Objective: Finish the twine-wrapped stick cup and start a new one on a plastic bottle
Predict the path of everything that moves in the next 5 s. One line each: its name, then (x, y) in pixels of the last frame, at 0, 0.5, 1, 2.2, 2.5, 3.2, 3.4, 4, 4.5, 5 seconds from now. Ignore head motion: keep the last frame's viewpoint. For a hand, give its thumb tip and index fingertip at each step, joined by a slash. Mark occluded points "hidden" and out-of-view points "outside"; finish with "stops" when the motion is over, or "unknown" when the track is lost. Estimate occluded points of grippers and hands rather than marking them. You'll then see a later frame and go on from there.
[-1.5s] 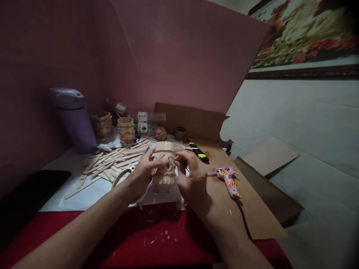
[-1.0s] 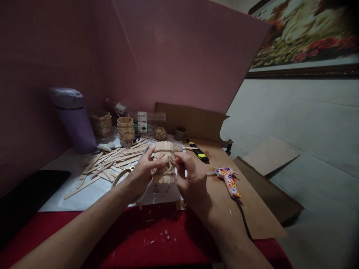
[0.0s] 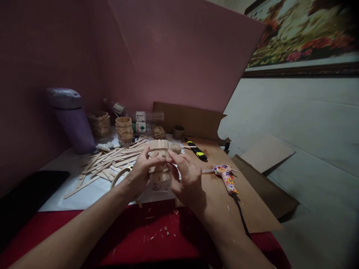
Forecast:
twine-wrapped popsicle stick cup: (160, 161) (157, 161) (161, 161) (166, 165) (168, 168) (169, 170) stops
floral hot glue gun: (225, 175) (225, 175) (225, 175) (230, 165) (212, 174) (204, 176) stops
left hand: (169, 158)/(161, 146) (168, 153)/(161, 151) (170, 159)/(165, 146) (172, 164)/(171, 150) (176, 168)/(175, 152) (176, 172)/(175, 155) stops
right hand: (173, 165)/(166, 149) (165, 177)/(152, 169) (189, 171)/(184, 162) (225, 174)/(229, 181) (210, 192)/(218, 208) (198, 190)/(206, 207) (198, 192)/(205, 206) stops

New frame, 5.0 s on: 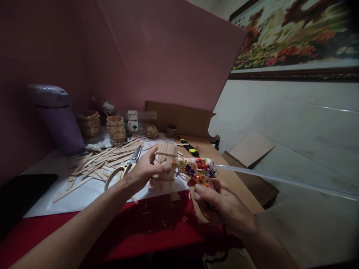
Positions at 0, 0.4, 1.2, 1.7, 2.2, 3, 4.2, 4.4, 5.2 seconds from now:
twine-wrapped popsicle stick cup: (164, 167) (164, 166) (164, 166) (164, 165) (164, 165) (163, 165) (163, 165) (159, 158) (156, 156)
floral hot glue gun: (199, 170) (198, 170) (199, 168) (199, 168) (199, 168) (198, 168) (207, 155) (216, 148) (211, 160)
left hand: (172, 167)/(170, 151) (173, 166)/(171, 149) (172, 167)/(170, 151) (172, 166)/(170, 151) (172, 167)/(170, 152) (171, 164)/(171, 149) (170, 163)/(169, 152) (162, 155)/(162, 146) (161, 154)/(161, 143)
right hand: (193, 184)/(200, 197) (193, 184)/(201, 199) (193, 181)/(200, 196) (193, 183)/(202, 199) (193, 182)/(201, 197) (193, 181)/(202, 198) (206, 165)/(208, 185) (211, 152)/(210, 157) (185, 159)/(182, 158)

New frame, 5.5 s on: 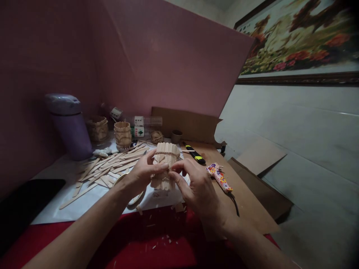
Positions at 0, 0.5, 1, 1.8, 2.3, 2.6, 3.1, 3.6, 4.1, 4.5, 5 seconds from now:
twine-wrapped popsicle stick cup: (165, 166) (162, 164) (161, 164) (167, 171) stops
left hand: (170, 165)/(170, 151) (166, 163)/(167, 150) (168, 164)/(165, 150) (175, 171)/(173, 155) (175, 172)/(173, 153) (174, 173)/(165, 150) (173, 171)/(163, 149) (172, 168)/(162, 149) (173, 169)/(161, 149) (173, 169)/(163, 149) (173, 169)/(166, 150)
right hand: (172, 172)/(172, 173) (179, 165)/(179, 171) (179, 169)/(175, 174) (179, 170)/(177, 174) (179, 171)/(177, 175) (177, 173)/(175, 178) (178, 173)/(176, 176) (178, 173)/(176, 172) (178, 172)/(178, 178) (179, 172)/(177, 177) (177, 178)/(174, 179)

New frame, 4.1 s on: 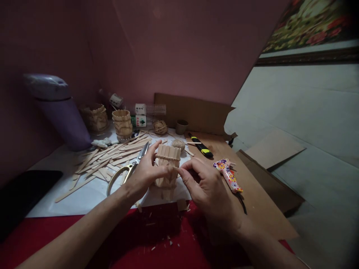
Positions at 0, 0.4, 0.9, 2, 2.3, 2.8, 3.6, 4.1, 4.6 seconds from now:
left hand: (175, 166)/(162, 141) (175, 166)/(165, 141) (175, 166)/(168, 142) (171, 161)/(170, 149) (175, 162)/(169, 149) (174, 162)/(168, 149) (175, 165)/(171, 151) stops
right hand: (181, 169)/(181, 176) (183, 169)/(179, 176) (179, 176)/(176, 177) (181, 179)/(170, 170) (180, 179)/(167, 172) (179, 174)/(171, 174) (178, 170)/(175, 172) (182, 173)/(175, 175) (184, 175)/(176, 176)

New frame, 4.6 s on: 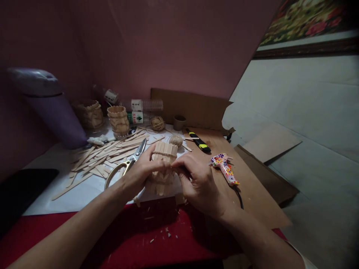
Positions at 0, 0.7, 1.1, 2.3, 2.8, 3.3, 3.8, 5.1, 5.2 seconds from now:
left hand: (172, 164)/(169, 148) (174, 165)/(171, 149) (169, 162)/(167, 149) (171, 164)/(170, 150) (172, 166)/(170, 149) (171, 166)/(172, 148) (175, 172)/(170, 143) (171, 168)/(162, 138) (172, 169)/(163, 139)
right hand: (181, 169)/(172, 171) (181, 168)/(174, 171) (179, 168)/(173, 172) (179, 167)/(173, 169) (180, 169)/(172, 172) (181, 168)/(174, 170) (181, 169)/(175, 174) (174, 159)/(176, 180) (173, 157)/(178, 181)

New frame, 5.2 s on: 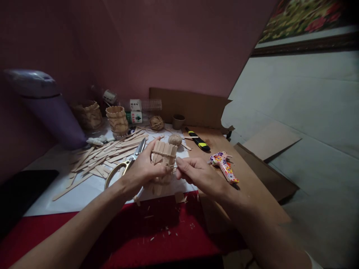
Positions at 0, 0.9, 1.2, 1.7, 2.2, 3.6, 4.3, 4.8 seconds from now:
left hand: (171, 168)/(162, 138) (172, 170)/(164, 139) (173, 169)/(166, 139) (172, 169)/(168, 142) (170, 167)/(168, 143) (170, 166)/(167, 147) (170, 168)/(169, 146) (170, 166)/(168, 144)
right hand: (172, 156)/(178, 179) (175, 166)/(177, 174) (176, 166)/(177, 173) (179, 166)/(175, 171) (175, 168)/(172, 171) (178, 165)/(174, 167) (176, 167)/(171, 171) (176, 170)/(169, 168)

